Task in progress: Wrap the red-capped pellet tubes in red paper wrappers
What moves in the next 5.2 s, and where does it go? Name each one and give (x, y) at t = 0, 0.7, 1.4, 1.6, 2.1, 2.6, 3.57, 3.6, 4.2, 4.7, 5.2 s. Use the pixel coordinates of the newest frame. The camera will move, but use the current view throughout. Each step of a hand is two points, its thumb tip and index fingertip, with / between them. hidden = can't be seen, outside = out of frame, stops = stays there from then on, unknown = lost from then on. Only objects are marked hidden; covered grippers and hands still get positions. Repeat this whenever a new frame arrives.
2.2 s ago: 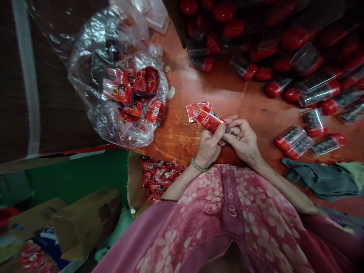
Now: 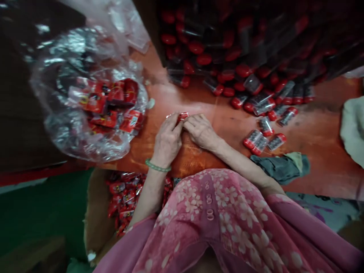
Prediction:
red-capped pellet tube: (252, 139) (250, 137) (235, 122) (227, 127) (219, 138) (217, 145) (215, 145) (215, 144) (216, 142) (214, 146) (216, 140)
red printed wrapper: (181, 117) (180, 118) (187, 129) (195, 136) (200, 144) (199, 149) (199, 149) (199, 149) (198, 148) (200, 151) (202, 143)
left hand: (181, 130)/(187, 119) (186, 127)/(187, 126) (192, 134)/(189, 138) (194, 139)/(195, 141) (203, 147)/(198, 149) (206, 150)/(200, 150) (209, 146)/(208, 153) (209, 145)/(208, 152) (205, 149)/(201, 136) (209, 152)/(206, 135) (195, 141)/(197, 134)
right hand: (185, 127)/(182, 127) (249, 142)/(244, 133) (236, 127)/(233, 120) (227, 133)/(221, 127) (223, 143)/(213, 141) (221, 148)/(215, 144) (214, 147)/(207, 144) (214, 147)/(208, 143) (212, 143)/(208, 138) (211, 154)/(203, 150) (211, 143)/(208, 137)

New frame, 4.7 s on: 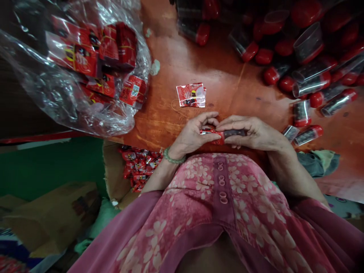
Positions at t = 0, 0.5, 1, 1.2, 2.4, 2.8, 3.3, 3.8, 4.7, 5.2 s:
red-capped pellet tube: (231, 134) (235, 126) (232, 126) (231, 125) (230, 124) (230, 122) (233, 122) (232, 120) (230, 125) (226, 125)
red printed wrapper: (211, 136) (215, 127) (211, 127) (211, 125) (212, 123) (212, 120) (214, 121) (213, 121) (213, 134) (211, 135)
left hand: (222, 138)/(221, 116) (207, 124)/(209, 114) (217, 129)/(213, 120) (218, 130)/(214, 121) (224, 129)/(219, 128) (225, 120)/(219, 132) (227, 121)/(220, 132) (226, 124)/(220, 132) (222, 132)/(214, 135) (228, 130)/(217, 134)
right hand: (224, 143)/(215, 135) (227, 129)/(223, 120) (224, 127)/(220, 122) (223, 125)/(220, 120) (222, 126)/(221, 119) (223, 122)/(221, 117) (225, 122)/(223, 116) (225, 120)/(222, 115) (226, 129)/(220, 126) (221, 124)/(219, 124)

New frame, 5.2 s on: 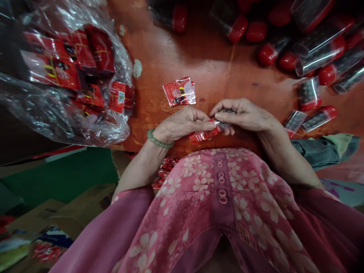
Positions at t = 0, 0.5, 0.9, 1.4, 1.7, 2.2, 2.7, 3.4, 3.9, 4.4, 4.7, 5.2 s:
red-capped pellet tube: (220, 121) (220, 121) (221, 117) (223, 114) (223, 117) (223, 113) (222, 114) (223, 116) (225, 116) (222, 112) (223, 118) (205, 95)
red printed wrapper: (205, 133) (207, 132) (206, 132) (209, 133) (211, 135) (209, 134) (208, 133) (210, 136) (216, 134) (217, 125) (217, 129) (200, 91)
left hand: (221, 127)/(212, 131) (229, 121)/(221, 130) (226, 131)/(220, 135) (231, 128)/(226, 133) (232, 130)/(227, 134) (230, 128)/(225, 133) (228, 121)/(223, 132) (228, 131)/(216, 132) (232, 131)/(228, 133) (232, 121)/(223, 126) (231, 117)/(228, 132) (208, 99)/(213, 96)
right hand: (212, 121)/(212, 120) (217, 114)/(217, 116) (219, 118)/(214, 118) (218, 113)/(217, 115) (219, 114)/(220, 118) (217, 116)/(217, 112) (219, 113)/(217, 114) (219, 117)/(219, 111) (221, 122)/(220, 119) (222, 112)/(221, 112) (225, 118)/(221, 114) (216, 106)/(216, 96)

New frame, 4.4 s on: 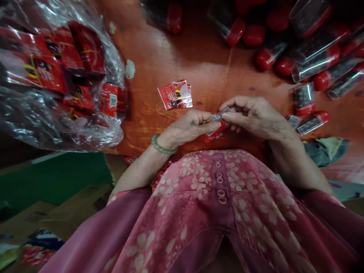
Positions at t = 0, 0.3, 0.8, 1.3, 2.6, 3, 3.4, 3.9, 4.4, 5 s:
red-capped pellet tube: (220, 117) (220, 124) (203, 100) (207, 102) hidden hidden hidden hidden hidden hidden
red printed wrapper: (215, 130) (215, 134) (198, 97) (205, 101) hidden hidden hidden hidden hidden hidden
red-capped pellet tube: (293, 122) (293, 122) (293, 122) (293, 122) (291, 138) (281, 127) (254, 119) (230, 117) (234, 119) (218, 130)
red printed wrapper: hidden hidden hidden hidden (176, 94) (181, 92) (176, 90) (179, 95) (181, 100) (193, 123)
left hand: (230, 127)/(220, 131) (229, 125)/(226, 137) (206, 106)/(211, 102) (214, 110)/(220, 103) unknown
right hand: (220, 117)/(219, 116) (223, 124)/(218, 119) (214, 112)/(214, 100) (209, 124)/(218, 113) (279, 132)/(278, 126) (278, 131)/(274, 120) (252, 124)/(248, 115) (230, 120)/(225, 112) (232, 122)/(226, 113) (221, 131)/(211, 123)

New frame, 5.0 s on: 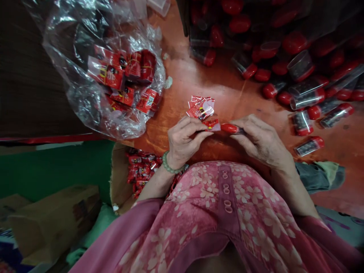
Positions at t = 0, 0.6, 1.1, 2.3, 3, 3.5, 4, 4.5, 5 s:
red-capped pellet tube: (233, 130) (227, 138) (226, 136) (229, 121) (228, 122) (225, 132) (236, 139) (242, 135) (244, 124)
red printed wrapper: (211, 125) (217, 139) (215, 139) (213, 119) (206, 109) (198, 110) (203, 114) (207, 113) (217, 109)
left hand: (214, 132)/(208, 130) (221, 142)/(219, 140) (227, 144)/(226, 140) (220, 122)/(220, 125) (223, 121)/(218, 121) (216, 122)/(210, 119) (222, 127)/(218, 120) (227, 120)/(220, 114) (240, 117)/(236, 113)
right hand: (233, 136)/(225, 128) (229, 144)/(225, 137) (228, 142)/(221, 141) (228, 123)/(223, 117) (222, 128)/(224, 112) (223, 132)/(219, 128) (227, 137)/(225, 131) (230, 133)/(226, 130) (235, 127)/(229, 127)

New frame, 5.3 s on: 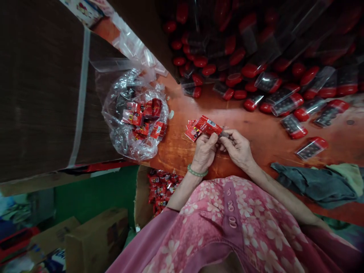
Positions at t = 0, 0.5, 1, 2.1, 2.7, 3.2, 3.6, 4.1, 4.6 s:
red-capped pellet tube: (218, 132) (217, 134) (211, 139) hidden hidden hidden hidden hidden hidden
red printed wrapper: (209, 127) (213, 132) (210, 138) hidden hidden hidden hidden hidden hidden
red-capped pellet tube: hidden hidden hidden hidden hidden hidden (356, 78) (319, 91) (307, 92)
dark teal cloth: (316, 184) (316, 184) (316, 184) (306, 178) (323, 186) (306, 178) stops
red-capped pellet tube: (312, 148) (312, 148) (312, 148) (312, 148) (312, 148) (296, 147) (278, 150) stops
red-capped pellet tube: (293, 127) (293, 127) (293, 127) (293, 127) (293, 127) (280, 128) (261, 131) stops
left hand: (218, 132)/(222, 132) (221, 133)/(223, 136) (218, 145)/(220, 151) (173, 186)/(168, 169) (300, 172)/(290, 168) (219, 139)/(220, 126) (197, 136)/(200, 130) (199, 133)/(200, 128) (198, 130)/(201, 126)
right hand: (221, 138)/(220, 136) (218, 142)/(222, 131) (219, 149)/(215, 137) (306, 181)/(310, 168) (308, 169)/(310, 166) (296, 109)/(318, 93) (326, 91)/(318, 100) (306, 96)/(319, 86) (299, 97)/(310, 80)

